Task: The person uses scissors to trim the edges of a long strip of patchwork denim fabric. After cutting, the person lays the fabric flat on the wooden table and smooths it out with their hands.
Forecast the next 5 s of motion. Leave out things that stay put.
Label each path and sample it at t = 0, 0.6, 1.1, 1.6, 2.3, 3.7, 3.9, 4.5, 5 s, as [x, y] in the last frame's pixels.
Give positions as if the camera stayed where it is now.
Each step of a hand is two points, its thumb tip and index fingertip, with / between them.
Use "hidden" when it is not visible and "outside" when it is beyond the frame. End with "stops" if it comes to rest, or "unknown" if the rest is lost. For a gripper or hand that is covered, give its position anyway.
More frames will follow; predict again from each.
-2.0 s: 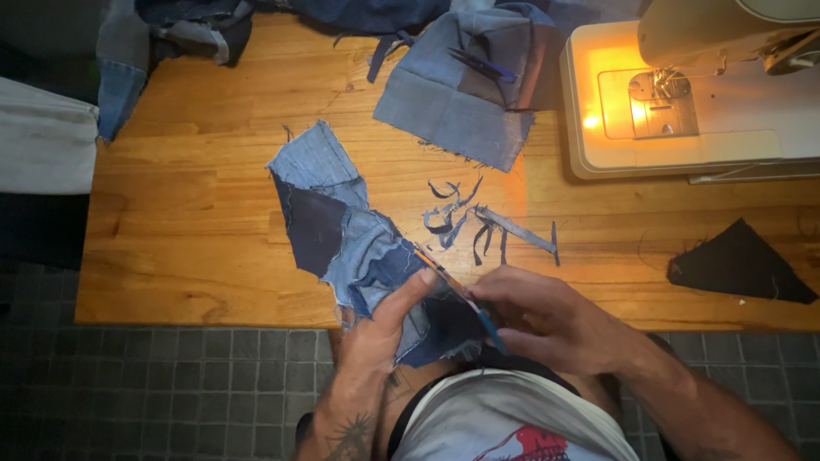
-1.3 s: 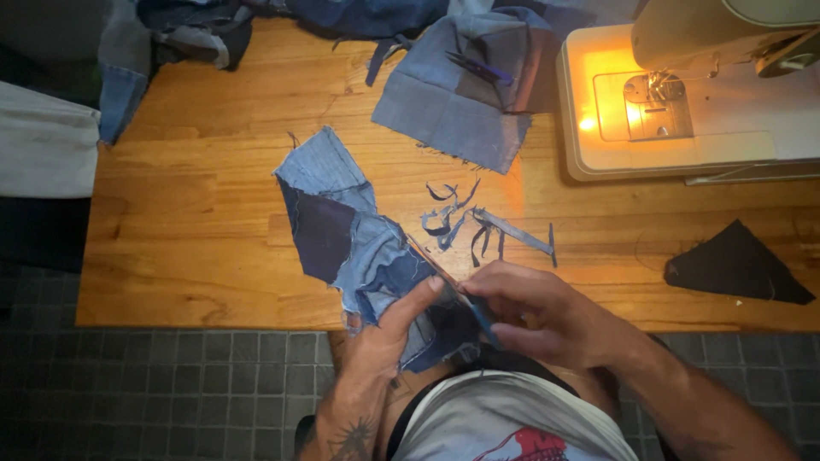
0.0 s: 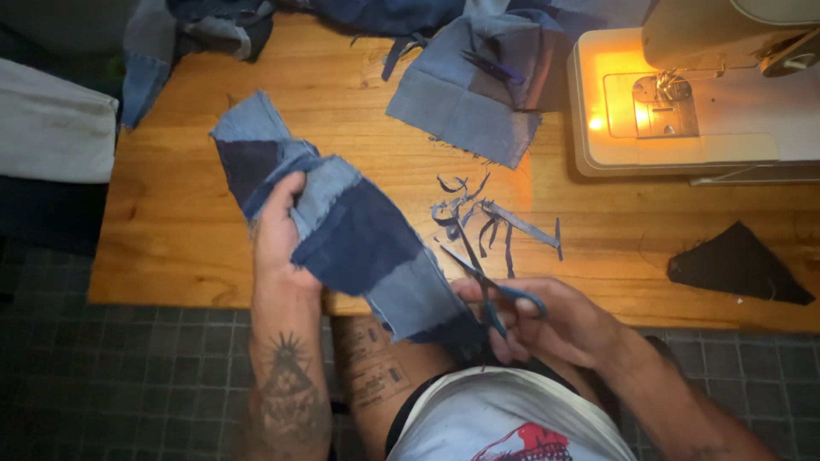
long patchwork denim strip with tiger patch: [343, 228] [338, 196] [331, 189] [347, 207] [338, 252] [345, 251] [362, 249] [384, 245] [284, 243]
blue-handled scissors: [484, 282] [490, 254] [520, 204] [438, 255] [452, 271] [495, 274] [452, 236] [441, 192] [515, 186]
left hand: [305, 161]/[314, 165] [300, 124]/[308, 127] [272, 100]/[279, 98] [340, 183]/[331, 163] [302, 259]/[334, 171] [318, 198]/[288, 167] [356, 206]/[319, 177] [385, 217]/[368, 203] [268, 232]/[242, 208]
right hand: [517, 294]/[464, 286] [512, 286]/[464, 262] [509, 239]/[507, 182] [441, 282]/[417, 246] [450, 323]/[429, 282] [489, 307]/[471, 262] [452, 296]/[432, 228] [442, 237]/[422, 193] [521, 223]/[522, 215]

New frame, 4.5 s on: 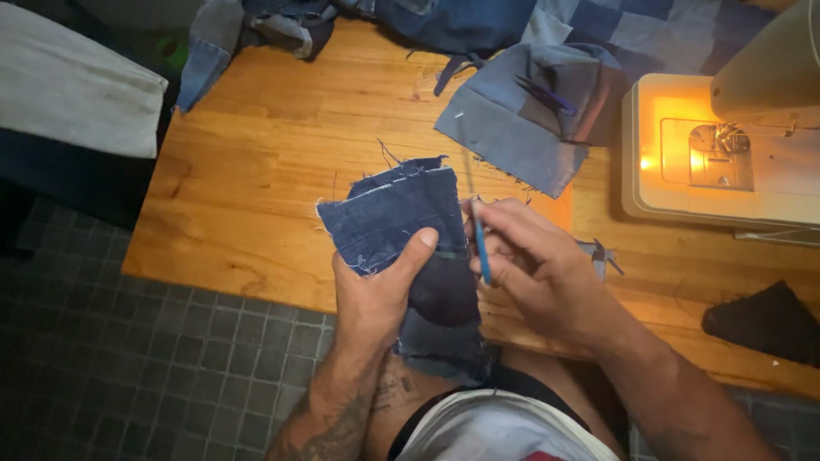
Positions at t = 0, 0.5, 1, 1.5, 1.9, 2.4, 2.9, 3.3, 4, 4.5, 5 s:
long patchwork denim strip with tiger patch: [423, 259] [332, 246] [373, 251] [312, 268] [278, 222] [337, 197] [340, 223] [350, 227] [348, 218] [347, 223] [343, 228]
blue-handled scissors: [475, 211] [544, 216] [554, 221] stops
left hand: [429, 232]/[411, 215] [318, 233]/[297, 206] [397, 254]/[372, 219] [180, 263]/[173, 224] [51, 75]/[43, 71] [324, 183]/[301, 156] [307, 246]/[275, 223] [333, 221]/[321, 185] [353, 274]/[296, 223] [380, 291]/[287, 222] [324, 277]/[311, 239]
right hand: [481, 259]/[467, 213] [554, 253]/[555, 245] [365, 269]/[372, 266] [420, 187]/[412, 202] outside [332, 152]/[321, 137] [335, 194]/[367, 177] [323, 186]/[313, 164] [326, 165]/[312, 101] [311, 175]/[296, 121] [330, 224]/[312, 152]

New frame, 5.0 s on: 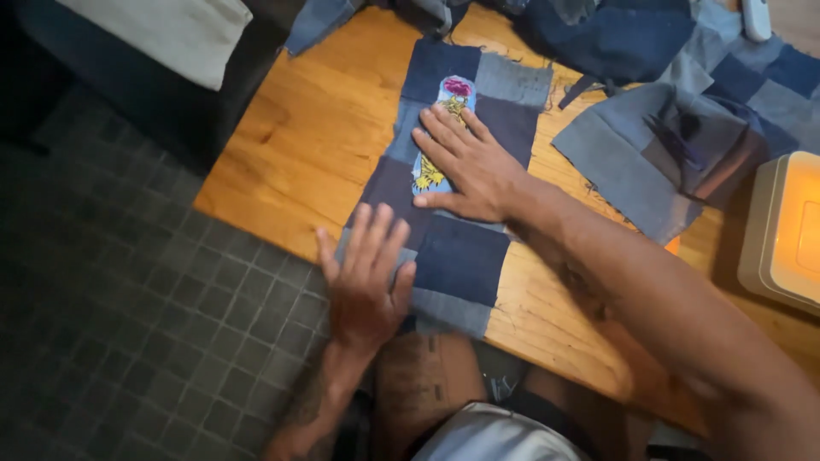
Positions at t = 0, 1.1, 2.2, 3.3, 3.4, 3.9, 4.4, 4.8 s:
long patchwork denim strip with tiger patch: [433, 218] [434, 215] [429, 222] [421, 213] [416, 212] [404, 203] [424, 194] [427, 192]
left hand: [411, 264]/[405, 222] [402, 295]/[382, 287] [418, 322]/[386, 312] [325, 394]/[322, 381] [310, 378]/[282, 375] [285, 281]/[275, 270] [462, 130]/[457, 81] [462, 134]/[455, 82]
right hand: [415, 209]/[414, 132] [426, 297]/[410, 259] [434, 247]/[430, 193] [430, 185]/[441, 115] [429, 175]/[445, 105] [500, 84]/[507, 56] [525, 67]/[522, 73] [581, 17]/[596, 34]

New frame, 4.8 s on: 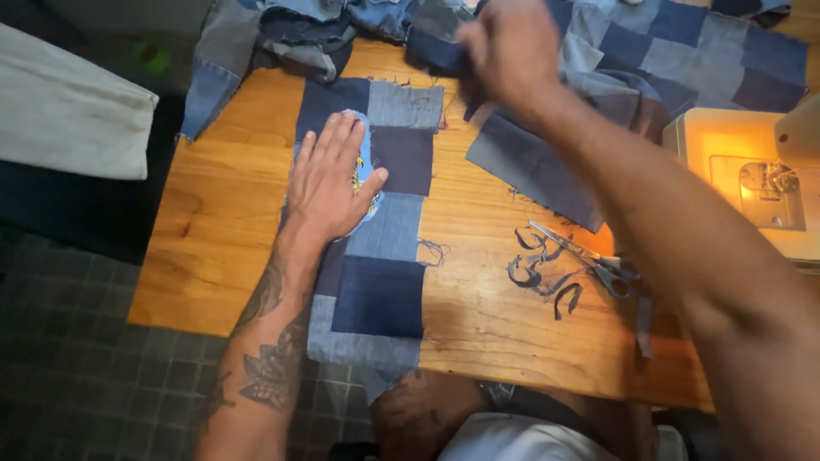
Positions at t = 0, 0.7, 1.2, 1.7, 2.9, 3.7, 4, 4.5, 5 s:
long patchwork denim strip with tiger patch: [365, 237] [366, 236] [367, 237] [370, 238] [361, 249] [363, 246] [363, 253] [357, 257] [347, 249]
left hand: [382, 172]/[361, 123] [378, 173]/[375, 122] [418, 139]/[399, 91] [418, 137]/[399, 90] [339, 217]/[303, 207] [331, 224]/[329, 211] [359, 235]/[333, 199] [365, 316]/[289, 261] [316, 345]/[235, 305]
right hand: [463, 29]/[483, 40] [415, 109]/[419, 105] [455, 75]/[455, 84] [421, 90]/[429, 96] [355, 104]/[336, 102] [376, 103]/[361, 99] [340, 147]/[344, 137] [351, 161]/[338, 97] [335, 166]/[332, 106]

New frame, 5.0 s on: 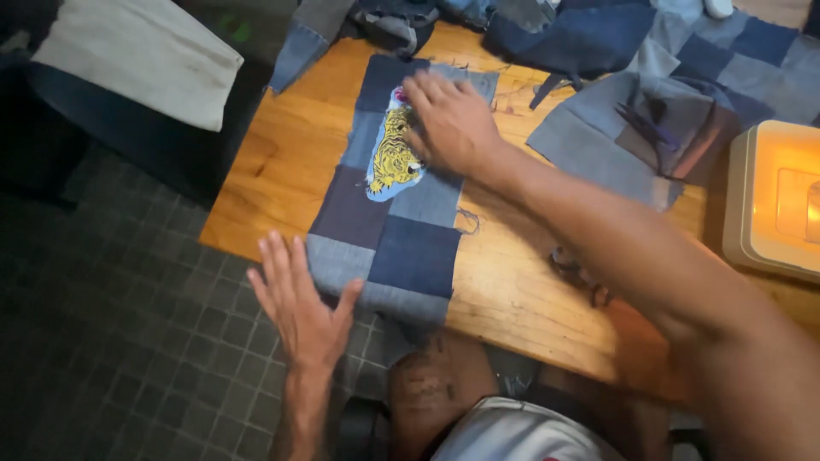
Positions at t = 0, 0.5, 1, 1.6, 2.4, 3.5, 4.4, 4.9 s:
long patchwork denim strip with tiger patch: [395, 211] [396, 215] [416, 200] [414, 185] [423, 164] [402, 169] [391, 172] [405, 178]
left hand: [359, 283]/[293, 236] [339, 215]/[310, 191] [401, 175]/[391, 132] [409, 115]/[399, 82] [304, 174]/[248, 146] [377, 160]/[371, 119] [406, 234]/[397, 152] [398, 290]/[407, 184]
right hand: [398, 132]/[405, 76] [466, 228]/[470, 225] [444, 192]/[451, 142] [444, 224]/[455, 164] [464, 258]/[470, 202] [446, 289]/[459, 208] [439, 311]/[436, 255] [556, 188]/[576, 177]

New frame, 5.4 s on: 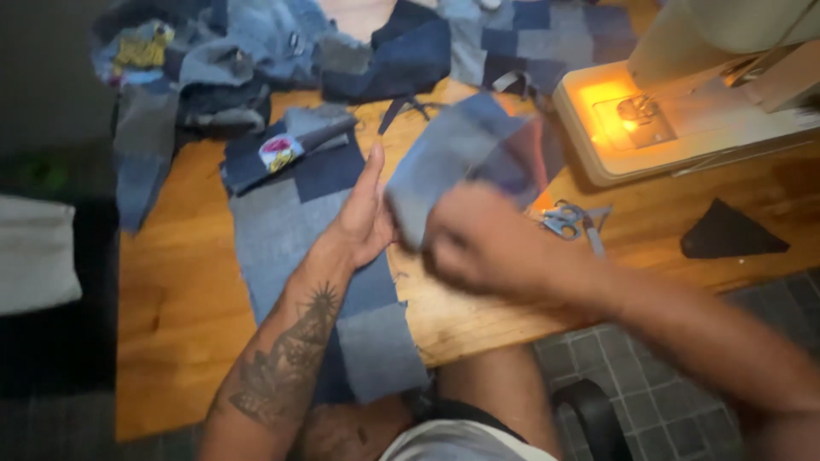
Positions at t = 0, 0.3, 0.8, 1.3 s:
short patchwork denim panel: [468, 166] [450, 230] [424, 242] [315, 316]
left hand: [379, 143]/[433, 172] [435, 180]/[433, 171] [386, 187]/[377, 155] [266, 325]/[266, 303]
right hand: [434, 244]/[434, 242] [441, 245]/[443, 238] [520, 189]/[509, 187] [372, 271]/[410, 286]

